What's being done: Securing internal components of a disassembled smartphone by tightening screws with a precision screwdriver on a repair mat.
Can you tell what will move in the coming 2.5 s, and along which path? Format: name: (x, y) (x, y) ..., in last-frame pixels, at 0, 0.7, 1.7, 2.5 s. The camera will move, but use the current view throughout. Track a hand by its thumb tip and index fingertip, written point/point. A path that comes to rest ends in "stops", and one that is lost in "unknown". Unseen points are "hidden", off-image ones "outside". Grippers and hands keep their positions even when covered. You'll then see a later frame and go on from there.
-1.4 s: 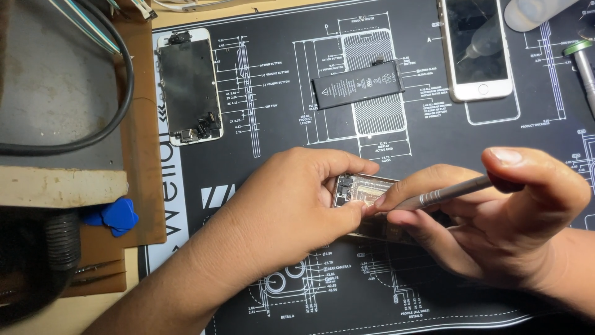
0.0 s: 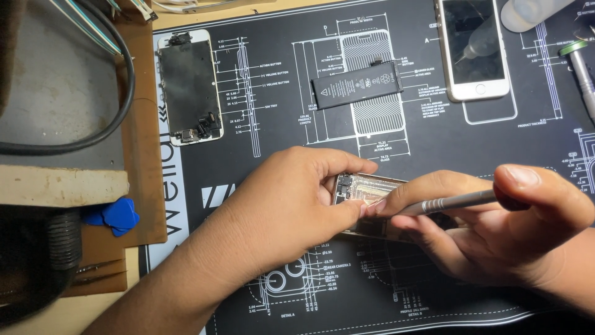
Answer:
silver precision screwdriver: (454, 202) (450, 204) (447, 211) (446, 211)
right hand: (501, 176)/(396, 210) (493, 181)/(396, 213) (491, 195)/(398, 216) (486, 198)/(398, 217)

